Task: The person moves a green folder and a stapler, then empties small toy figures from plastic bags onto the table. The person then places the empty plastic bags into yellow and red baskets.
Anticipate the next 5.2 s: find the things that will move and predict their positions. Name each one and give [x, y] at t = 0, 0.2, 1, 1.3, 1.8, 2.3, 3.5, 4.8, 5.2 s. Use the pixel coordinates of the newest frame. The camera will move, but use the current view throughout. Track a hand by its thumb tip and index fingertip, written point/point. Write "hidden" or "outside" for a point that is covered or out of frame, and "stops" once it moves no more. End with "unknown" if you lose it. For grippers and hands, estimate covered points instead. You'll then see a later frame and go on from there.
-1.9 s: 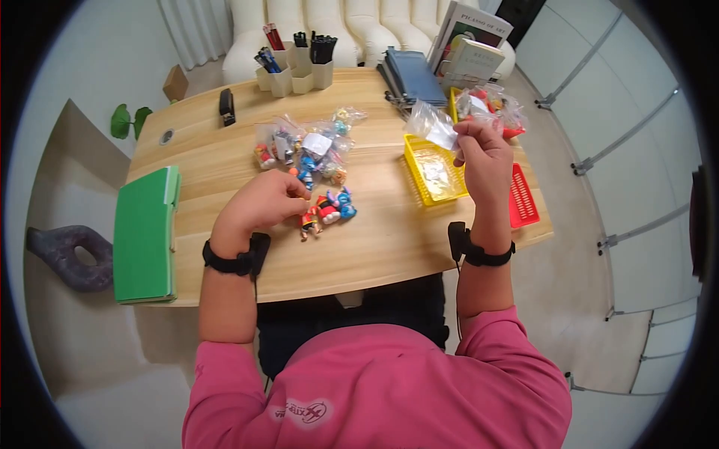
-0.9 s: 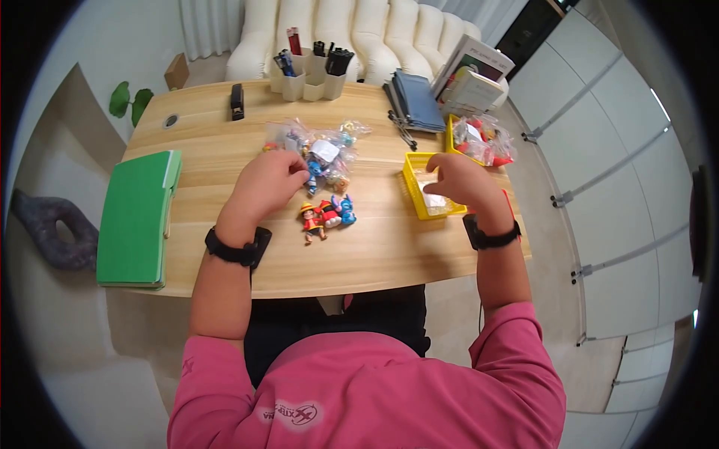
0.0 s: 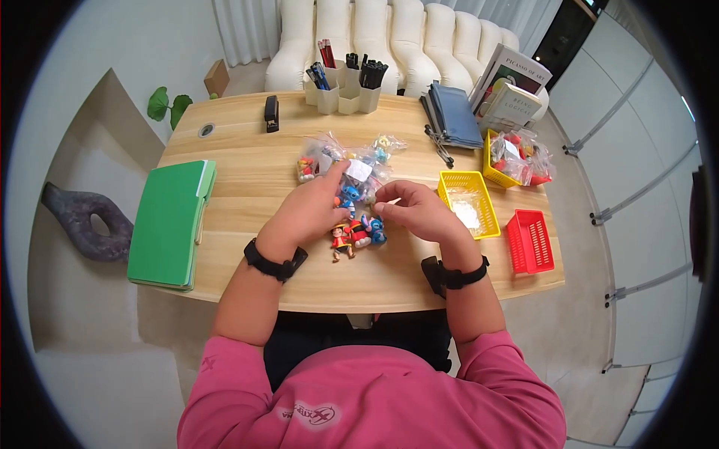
blue Stitch figure with orange ball: [349, 196] [356, 196] [370, 191] [377, 189] [388, 188] [391, 191] [376, 185] [359, 178] [352, 178]
clear zip bag with red seal: [352, 195] [358, 198] [365, 177] [373, 184] [377, 181] [379, 184] [375, 182] [365, 178] [368, 178]
left hand: [347, 215]/[347, 168] [355, 203]/[349, 166] [361, 180]/[357, 150] [355, 178]/[357, 178] [347, 171]/[351, 177] [352, 174]/[352, 174] [369, 198]/[371, 192] [342, 166]/[352, 161] [337, 162]/[348, 156]
right hand: [378, 205]/[377, 197] [374, 213]/[370, 202] [382, 206]/[372, 181] [397, 186]/[390, 171] [397, 192]/[389, 179] [406, 188]/[395, 178] [399, 180]/[385, 179] [390, 188]/[390, 191] [400, 182]/[396, 182]

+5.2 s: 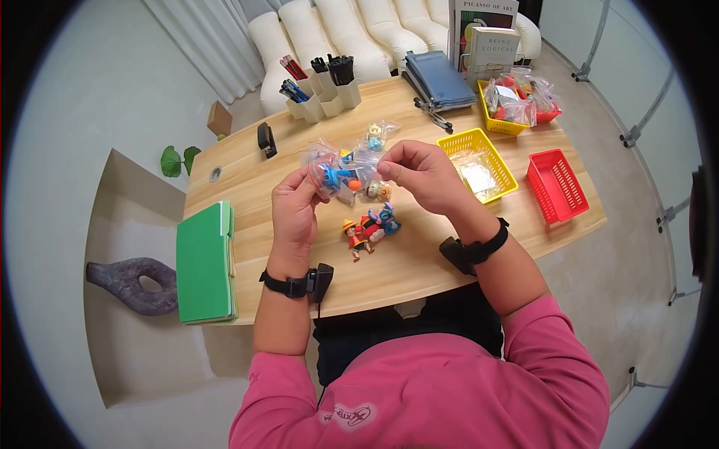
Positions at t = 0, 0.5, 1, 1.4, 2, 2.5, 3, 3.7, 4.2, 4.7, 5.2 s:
blue Stitch figure with orange ball: [338, 178] [339, 175] [327, 231] [331, 243] stops
clear zip bag with red seal: [349, 174] [370, 159] [393, 139] [407, 114] [475, 172] stops
black-haired toy figure: hidden hidden hidden hidden hidden hidden hidden [352, 200] [364, 179] stops
clear zip bag with white label: hidden hidden [344, 182] [344, 182] [344, 182] [344, 182] [344, 191] [361, 197] [367, 174] stops
left hand: [317, 169]/[327, 160] [322, 167]/[333, 162] [329, 205]/[333, 216] [339, 226]/[339, 226] [336, 222]/[333, 220] [331, 200]/[328, 201] [327, 208]/[334, 174] [339, 183]/[331, 185] [338, 185]/[341, 190] [331, 183]/[327, 184] [331, 178]/[338, 173]
right hand: [381, 168]/[380, 168] [409, 134]/[405, 137] [426, 127]/[424, 118] [439, 127]/[437, 108] [488, 184]/[494, 174] [472, 180]/[472, 169] [361, 214]/[362, 204] [365, 204]/[359, 177] [375, 179]/[370, 175] [379, 171]/[371, 171] [384, 169]/[366, 169]

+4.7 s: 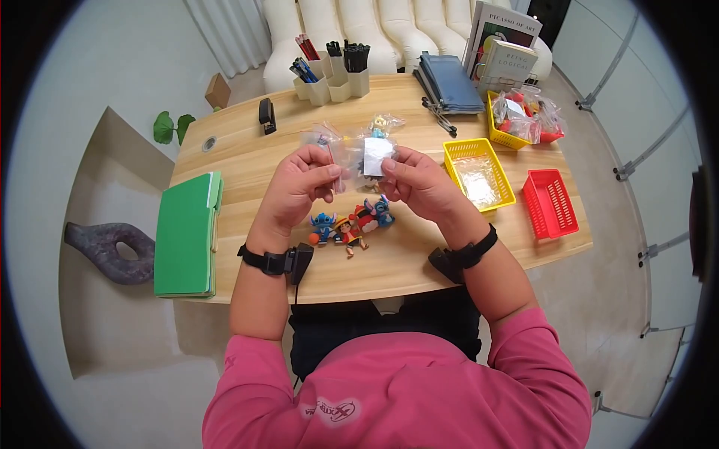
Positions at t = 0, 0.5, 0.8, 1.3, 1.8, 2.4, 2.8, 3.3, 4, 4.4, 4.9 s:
black-haired toy figure: [370, 163] [371, 165] [364, 168] [362, 159] [355, 162] [342, 173] [344, 201] stops
clear zip bag with white label: [367, 159] [365, 161] [361, 162] [362, 157] [358, 160] [400, 132] [379, 148] [353, 169] [375, 159] [475, 178] [472, 177]
left hand: [335, 166]/[331, 166] [337, 161]/[344, 157] [335, 168]/[339, 154] [353, 175]/[354, 168] [340, 167]/[345, 169] [323, 176]/[323, 180] [330, 195]/[326, 189] [333, 153]/[340, 162] [320, 147]/[325, 149] [326, 150]/[328, 155] [326, 151]/[327, 155]
right hand: [387, 161]/[378, 160] [392, 159]/[373, 157] [384, 165]/[368, 161] [382, 161]/[370, 154] [382, 168]/[371, 154] [431, 133]/[427, 132] [411, 142]/[407, 142] [381, 173]/[380, 169] [405, 165]/[397, 150] [495, 185]/[497, 176] [480, 199]/[479, 196]

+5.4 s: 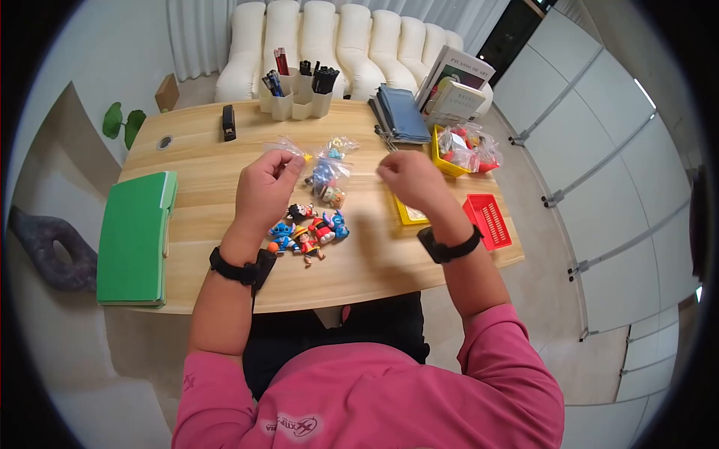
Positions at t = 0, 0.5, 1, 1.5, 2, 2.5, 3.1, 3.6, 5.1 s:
green and orange toy figure with dark hat: [333, 196] [322, 195] [332, 197] [347, 181] [355, 179] [350, 174] [344, 198] [336, 182] [330, 174]
clear crinkled zip bag: [331, 192] [321, 186] [331, 190] [324, 180] [330, 179] [327, 172] [322, 186] [315, 179] [320, 179]
left hand: [301, 161]/[298, 167] [302, 165]/[297, 170] [318, 183]/[320, 182] [306, 166]/[306, 180] [315, 177]/[315, 173] [336, 194]/[339, 168] [330, 187]/[339, 196] [337, 201]/[335, 189] [319, 180]/[320, 167]
right hand: [381, 169]/[385, 170] [333, 194]/[342, 192] [347, 190]/[348, 179] [357, 178]/[347, 179] [372, 175]/[357, 171] [361, 173]/[350, 172] [356, 179]/[348, 187] [355, 181]/[348, 183] [355, 181]/[350, 177]

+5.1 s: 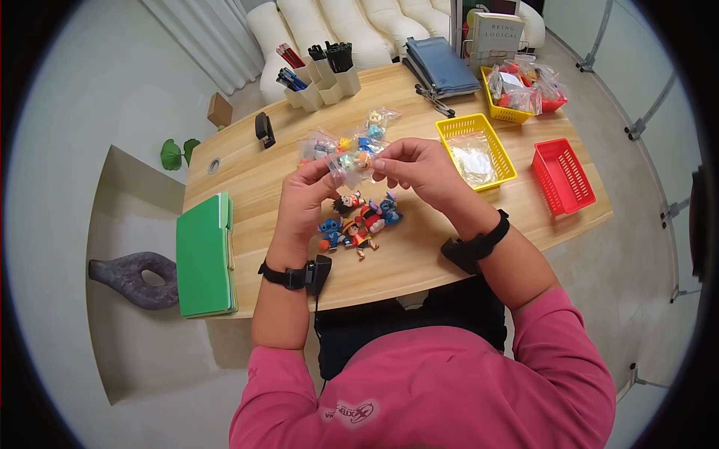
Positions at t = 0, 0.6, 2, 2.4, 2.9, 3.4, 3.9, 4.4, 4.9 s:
green and orange toy figure with dark hat: [354, 163] [323, 214] stops
clear crinkled zip bag: [354, 166] [368, 151] [352, 168] [363, 197] [368, 209] [369, 179] [465, 123] [474, 157] [474, 157]
left hand: [341, 173]/[343, 158] [316, 198]/[321, 201] [324, 160]/[331, 165] [341, 172]/[346, 174] [347, 181]/[348, 191] [365, 209]/[361, 211] [362, 208]/[358, 210] [352, 201]/[350, 205] [296, 165]/[293, 164]
right hand: [377, 165]/[376, 160] [397, 146]/[402, 140] [371, 205]/[361, 183] [368, 189]/[358, 172] [368, 189]/[366, 190] [378, 159]/[373, 162] [477, 92]/[474, 101] [477, 124]/[491, 115] [414, 149]/[420, 137]

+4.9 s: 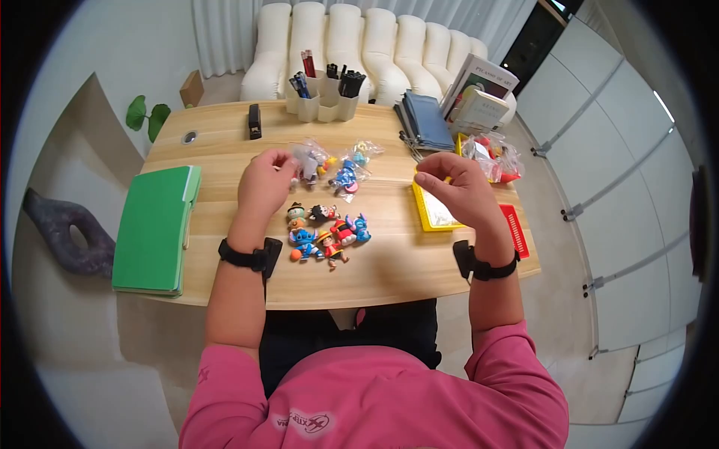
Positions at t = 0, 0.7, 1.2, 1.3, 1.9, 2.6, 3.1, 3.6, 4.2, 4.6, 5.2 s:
red and yellow toy figure: [302, 173] [314, 177] [370, 204] [364, 207] [366, 180] [356, 186] [351, 175] [333, 167] [309, 178] hidden hidden
small clear zip bag with label: [288, 172] [314, 168] [359, 194] [355, 196] [351, 179] [348, 189] [346, 178] [359, 171] [380, 166] [368, 170] [344, 217]
left hand: [295, 163]/[289, 162] [319, 189]/[310, 176] [347, 178]/[345, 165] [346, 192]/[346, 186] [331, 172]/[330, 172] [356, 198]/[356, 186] [348, 187]/[347, 175] [332, 174]/[331, 164] [304, 171]/[308, 164] [340, 214]/[336, 193] [350, 190]/[347, 184]
right hand: [417, 181]/[420, 174] [373, 188]/[361, 179] [369, 216]/[359, 199] [364, 218]/[356, 201] [383, 181]/[372, 172] [368, 194]/[366, 179] [375, 183]/[368, 181] [387, 179]/[385, 179] [410, 160]/[406, 165] [399, 165]/[396, 169] [362, 203]/[359, 198]

